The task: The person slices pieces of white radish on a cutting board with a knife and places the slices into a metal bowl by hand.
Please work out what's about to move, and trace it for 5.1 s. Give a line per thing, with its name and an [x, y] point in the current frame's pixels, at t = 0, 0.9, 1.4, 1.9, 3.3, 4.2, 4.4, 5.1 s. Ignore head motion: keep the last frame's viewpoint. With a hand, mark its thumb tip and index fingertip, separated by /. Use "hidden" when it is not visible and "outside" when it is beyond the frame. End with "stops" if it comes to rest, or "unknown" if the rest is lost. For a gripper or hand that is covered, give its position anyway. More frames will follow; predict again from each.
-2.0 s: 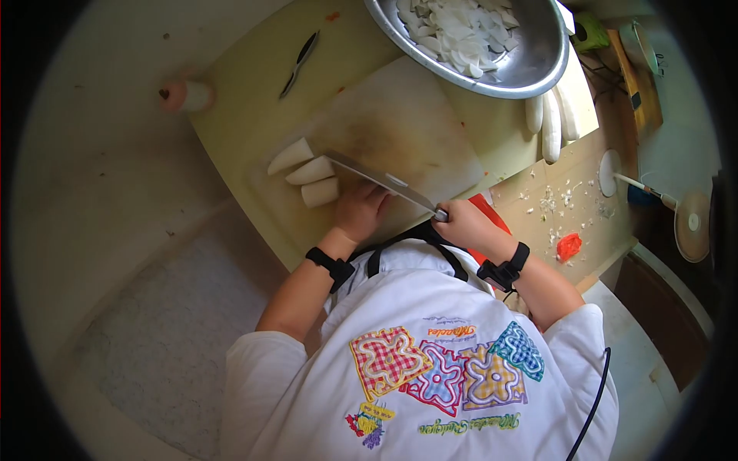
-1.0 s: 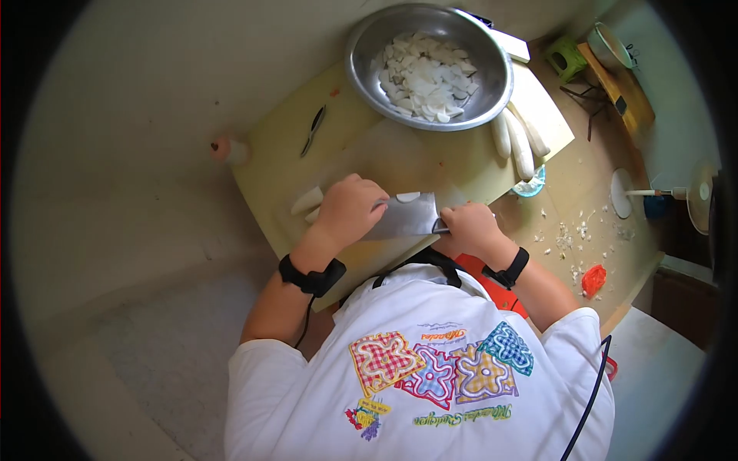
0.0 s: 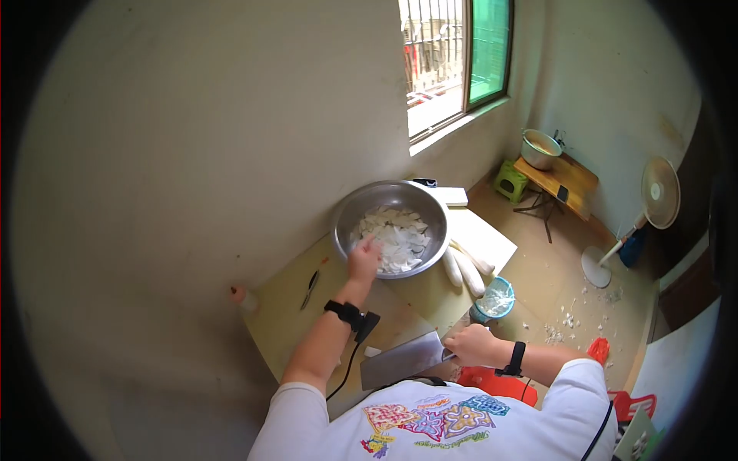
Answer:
steel cleaver: [406, 358] [390, 350] [391, 352] [381, 350] [380, 355] [358, 345] [380, 345] [392, 371]
thin white radish slice: hidden hidden hidden hidden [370, 345] [369, 338] [374, 333] [393, 353]
left hand: [378, 242]/[377, 238] [369, 361]/[369, 355] [368, 359]/[368, 355] [368, 356]/[367, 355] [370, 356]/[366, 347] [369, 355]/[368, 351] [361, 337]/[360, 330] [389, 357]/[390, 350]
right hand: [455, 359]/[458, 350] [423, 365]/[428, 364] [414, 362]/[422, 360] [410, 362]/[421, 360] [417, 366]/[421, 366] [398, 352]/[404, 351] [412, 351]/[416, 344] [438, 372]/[439, 362]

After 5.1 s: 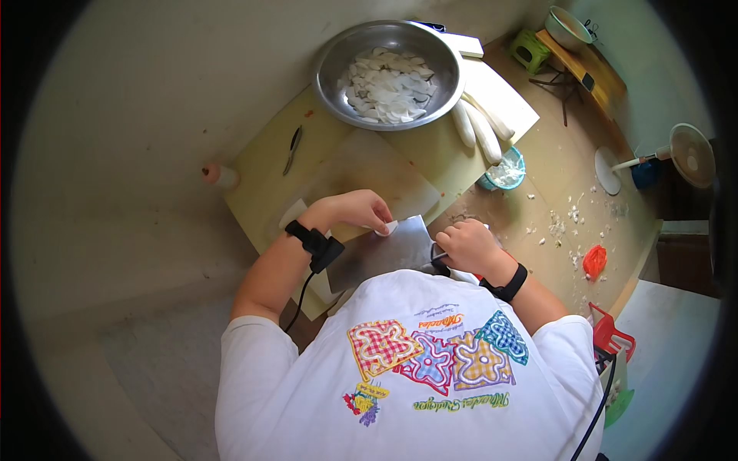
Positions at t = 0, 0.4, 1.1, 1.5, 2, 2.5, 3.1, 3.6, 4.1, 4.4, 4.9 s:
steel cleaver: [390, 252] [398, 252] [406, 256] [422, 225] [376, 221] [373, 224] [369, 225] [351, 218] [357, 210] [380, 229] [384, 244]
small white radish chunk: [382, 233] [382, 233] [382, 233] [382, 233] [355, 219] [355, 219] [355, 220] [351, 218] hidden hidden hidden
thin white radish slice: hidden hidden hidden hidden hidden hidden [365, 217] [365, 217] [374, 199] [379, 210] [385, 218]
left hand: [386, 234]/[387, 223] [400, 235]/[400, 231] [376, 128]/[375, 135] [324, 222]/[322, 221] [360, 231]/[360, 225] [362, 231]/[363, 222] [362, 231]/[362, 221] [361, 228]/[361, 219] [359, 227]/[355, 220] [365, 218]/[365, 205] [380, 220]/[381, 216]
right hand: [444, 257]/[447, 245] [454, 264]/[460, 255] [462, 271]/[471, 264] [445, 248]/[458, 249] [414, 243]/[423, 242] [409, 242]/[419, 241] [409, 243]/[419, 244] [391, 234]/[399, 236] [406, 225]/[414, 221] [422, 237]/[428, 227] [431, 254]/[435, 244]

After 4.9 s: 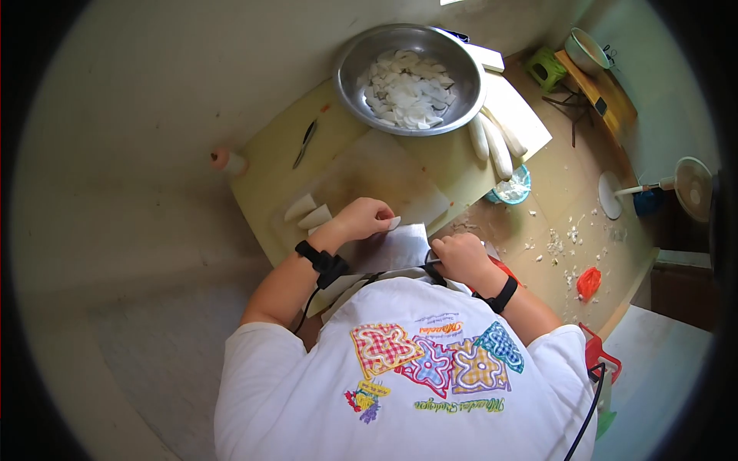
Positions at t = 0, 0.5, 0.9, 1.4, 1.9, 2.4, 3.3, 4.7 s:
steel cleaver: [392, 249] [396, 253] [401, 238] [380, 229] [375, 228] [378, 227] [373, 218] [415, 258]
thin white radish slice: hidden hidden hidden hidden [373, 221] [373, 221] hidden [420, 214]
left hand: [390, 225]/[391, 220] [391, 114]/[398, 111] [332, 179]/[333, 179] [363, 225]/[365, 233] [367, 221]/[372, 234] [369, 225]/[372, 233] [369, 226]/[372, 234] [418, 213]/[419, 206]
right hand: [437, 263]/[443, 253] [446, 277]/[454, 269] [446, 266]/[451, 264] [417, 252]/[428, 252] [414, 250]/[427, 250] [415, 248]/[427, 251] [407, 238]/[412, 239] [468, 281]/[475, 273]

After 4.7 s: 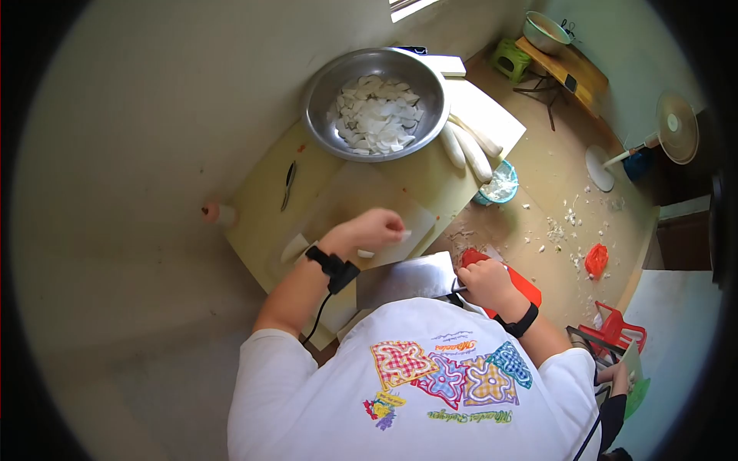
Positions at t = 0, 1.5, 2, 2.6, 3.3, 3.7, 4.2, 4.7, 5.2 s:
steel cleaver: [408, 278] [370, 255] [365, 257] [366, 257] [362, 254] [359, 250] [375, 231] [385, 264] [385, 271]
thin white radish slice: hidden hidden hidden [367, 252] [367, 252] [366, 250] [388, 219] [390, 239] [393, 226]
left hand: [403, 234]/[403, 227] [361, 254]/[369, 262] [360, 252]/[369, 259] [359, 257]/[369, 260] [363, 257]/[370, 259] [362, 256]/[370, 261] [334, 251]/[347, 263] [376, 238]/[370, 221] [394, 240]/[391, 237]
right hand: [464, 290]/[469, 281] [400, 273]/[417, 272] [399, 274]/[415, 271] [400, 275]/[414, 277] [393, 271]/[403, 271] [390, 266]/[401, 268] [426, 250]/[435, 247] [433, 275]/[443, 263] [439, 289]/[445, 284]

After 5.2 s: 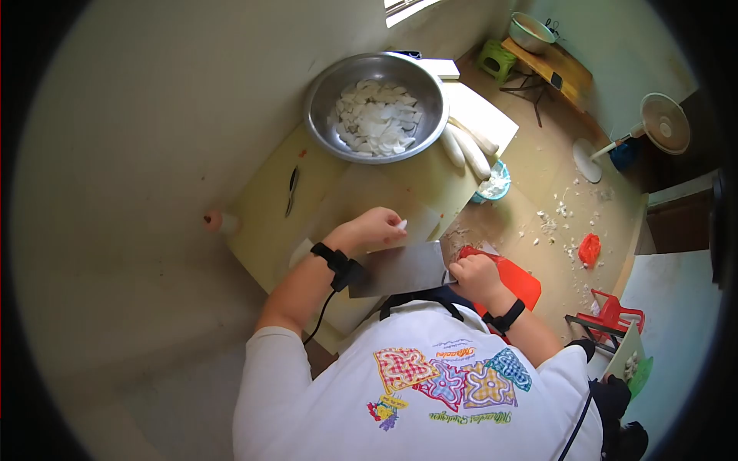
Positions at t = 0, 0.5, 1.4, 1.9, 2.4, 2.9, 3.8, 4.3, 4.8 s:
steel cleaver: [400, 269] [416, 260] [410, 238] [412, 241] [415, 238] [394, 244] [384, 244] [382, 244] [376, 241]
small white radish chunk: [370, 253] [370, 253] [375, 247] [375, 248] [379, 240] stops
left hand: [406, 238]/[402, 235] [331, 199]/[330, 201] [375, 241]/[378, 256] [376, 241]/[375, 261] [379, 234]/[382, 248] [376, 241]/[380, 246] stops
right hand: [453, 282]/[459, 277] [463, 277]/[470, 273] [441, 269]/[455, 271] [443, 268]/[457, 269] [447, 268]/[460, 270] [425, 271]/[441, 273] [416, 272]/[431, 274] [414, 271]/[428, 273] [407, 266]/[417, 267]

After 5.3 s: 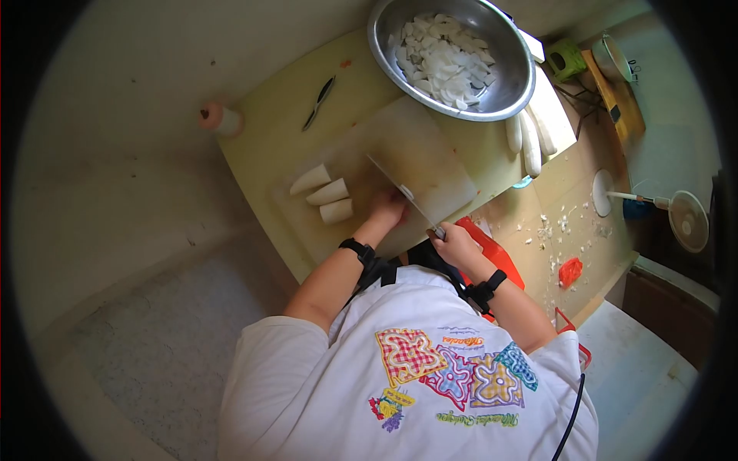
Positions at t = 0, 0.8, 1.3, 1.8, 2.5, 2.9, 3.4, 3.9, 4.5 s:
steel cleaver: [405, 194] [460, 212] [470, 241] [489, 243] [486, 242] [505, 222] [486, 234] [490, 229] [477, 218]
small white radish chunk: [402, 195] [370, 161] [479, 211] [490, 217] hidden hidden hidden hidden hidden
thin white radish slice: [407, 191] [464, 194] [456, 213] [468, 215] hidden hidden hidden hidden hidden
left hand: [403, 194]/[407, 200] [370, 163]/[371, 167] [477, 212]/[474, 211] [488, 222]/[481, 218] [402, 138]/[387, 124] [376, 319]/[381, 326] [374, 314]/[380, 319] [379, 317]/[384, 321] [338, 288]/[336, 290]
right hand: [431, 233]/[439, 236] [500, 247]/[515, 245] [516, 252]/[523, 245] [529, 254]/[535, 249] [527, 258]/[534, 250] [541, 250]/[549, 245] [533, 253]/[536, 246] [533, 253]/[537, 247] [521, 241]/[530, 238]

